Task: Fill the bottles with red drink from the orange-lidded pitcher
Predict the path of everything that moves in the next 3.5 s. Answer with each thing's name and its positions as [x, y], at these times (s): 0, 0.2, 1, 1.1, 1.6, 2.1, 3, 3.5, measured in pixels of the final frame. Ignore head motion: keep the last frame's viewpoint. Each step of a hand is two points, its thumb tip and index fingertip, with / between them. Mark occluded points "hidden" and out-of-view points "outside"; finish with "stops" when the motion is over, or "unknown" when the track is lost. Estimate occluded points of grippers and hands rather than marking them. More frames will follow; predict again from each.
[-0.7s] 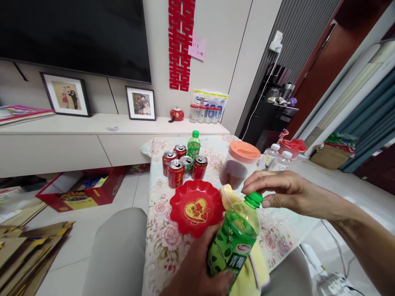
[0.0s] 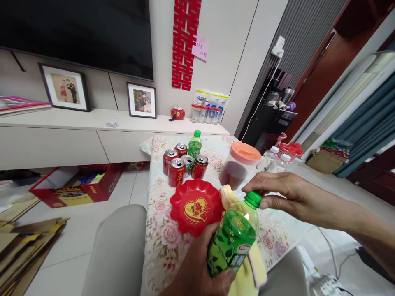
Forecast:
green plastic tea bottle: [235, 238] [234, 237] [231, 232] [231, 232] [231, 231] [229, 230] [212, 230] [205, 211]
left hand: [226, 272]/[227, 229] [228, 273]/[226, 230] [226, 259]/[219, 223] [229, 266]/[225, 227] [227, 261]/[220, 223] [231, 261]/[221, 220] [216, 243]/[205, 219] [210, 222]/[202, 201]
right hand: [258, 205]/[241, 198] [254, 203]/[243, 198] [242, 192]/[250, 203] [243, 194]/[246, 202] [240, 189]/[245, 198] [239, 191]/[238, 198] [249, 192]/[235, 192] [247, 216]/[247, 225]

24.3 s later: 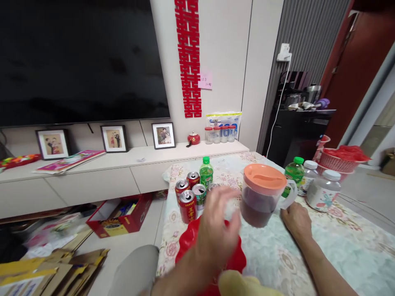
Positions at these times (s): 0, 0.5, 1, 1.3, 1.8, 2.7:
green plastic tea bottle: [206, 175] [207, 176] [208, 151] [202, 214] [203, 241] [205, 228]
left hand: [234, 211]/[240, 196] [211, 164]/[207, 160] [207, 134]/[205, 130] [210, 184]/[208, 177] [213, 217]/[213, 211] [223, 235]/[219, 218]
right hand: [286, 207]/[287, 206] [286, 207]/[286, 209] [286, 205]/[287, 207] [292, 203]/[296, 203] [309, 215]/[310, 216] [201, 210]/[212, 216]

